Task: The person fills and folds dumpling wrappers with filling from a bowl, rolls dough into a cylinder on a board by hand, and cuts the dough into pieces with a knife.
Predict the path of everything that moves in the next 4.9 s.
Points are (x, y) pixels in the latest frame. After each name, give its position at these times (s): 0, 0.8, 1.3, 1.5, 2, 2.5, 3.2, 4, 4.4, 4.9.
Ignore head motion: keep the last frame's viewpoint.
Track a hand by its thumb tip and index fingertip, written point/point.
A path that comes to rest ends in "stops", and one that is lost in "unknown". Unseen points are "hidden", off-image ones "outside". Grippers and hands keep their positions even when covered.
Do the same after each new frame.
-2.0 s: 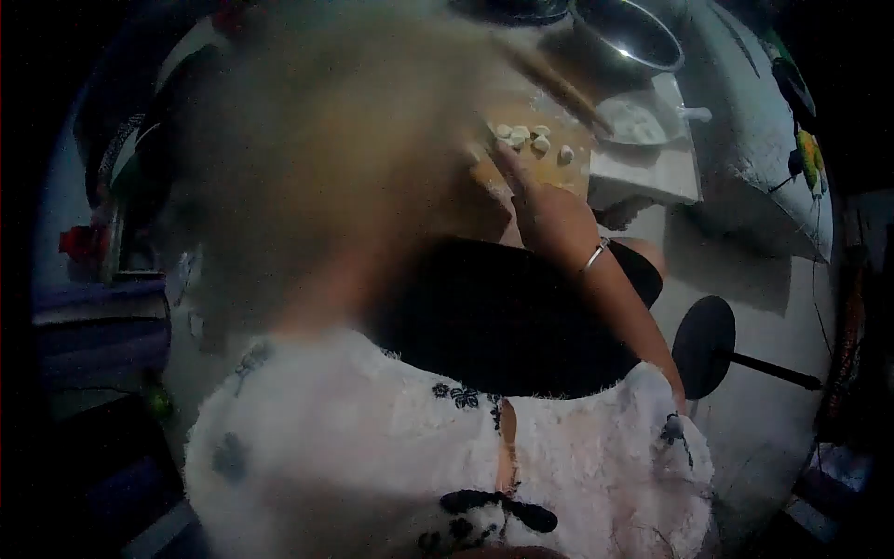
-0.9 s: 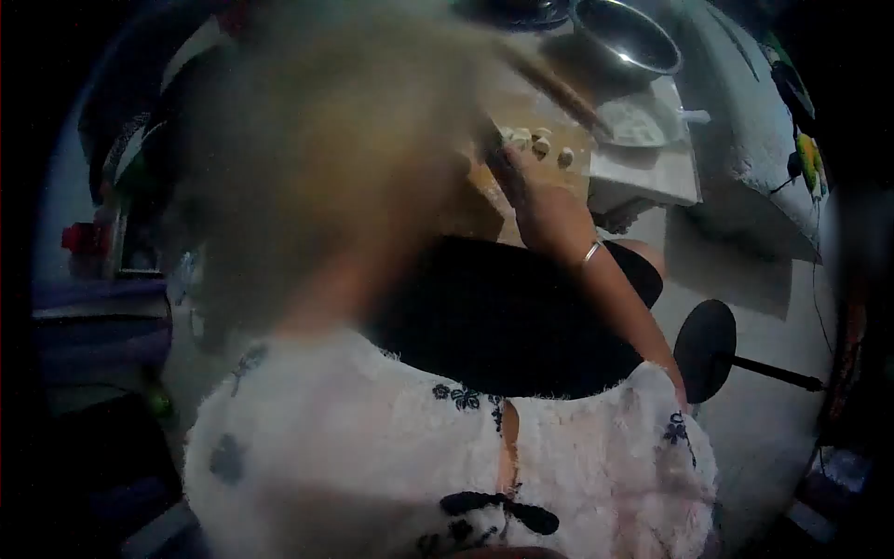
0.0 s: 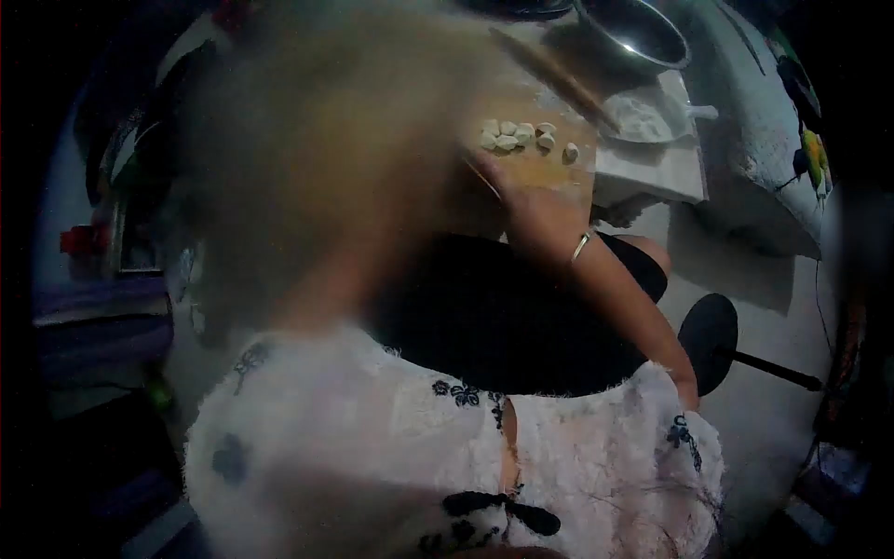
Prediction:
kitchen knife: (478, 168) (490, 187) (475, 173) (495, 155) (479, 184) (459, 174) (481, 189) (477, 165) (461, 186) (458, 164)
left hand: (449, 162)/(442, 148) (458, 176)/(452, 162) (442, 179)/(441, 158) (448, 167)/(439, 156) (443, 165)/(439, 155) (433, 162)/(426, 146) (443, 178)/(444, 166) (431, 165)/(418, 153) (424, 169)/(420, 158) (412, 171)/(405, 154)
right hand: (513, 214)/(487, 150) (530, 241)/(502, 177) (496, 205)/(481, 139) (520, 200)/(506, 144) (524, 232)/(493, 175) (485, 200)/(462, 139) (519, 234)/(491, 175) (516, 210)/(495, 148) (507, 230)/(471, 169) (484, 194)/(467, 137)

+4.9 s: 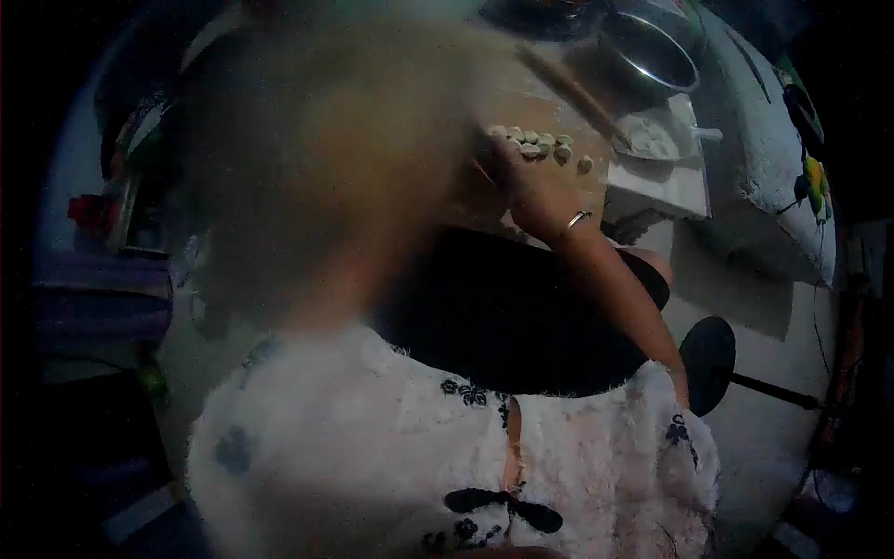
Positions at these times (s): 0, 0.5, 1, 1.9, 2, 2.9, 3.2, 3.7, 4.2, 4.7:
kitchen knife: (490, 159) (503, 185) (482, 173) (483, 176) (482, 176) (479, 177) (483, 173) (480, 171) (483, 153) (485, 177)
left hand: (442, 167)/(437, 151) (473, 173)/(471, 163) (458, 175)/(457, 158) (445, 168)/(441, 157) (443, 166)/(438, 154) (441, 169)/(438, 155) (455, 168)/(448, 159) (439, 159)/(436, 149) (435, 168)/(427, 151) (458, 177)/(454, 165)
right hand: (511, 188)/(501, 136) (539, 223)/(515, 173) (506, 206)/(491, 148) (521, 224)/(498, 166) (518, 219)/(496, 161) (520, 219)/(496, 176) (526, 220)/(498, 167) (518, 218)/(497, 155) (508, 187)/(499, 138) (524, 222)/(499, 169)

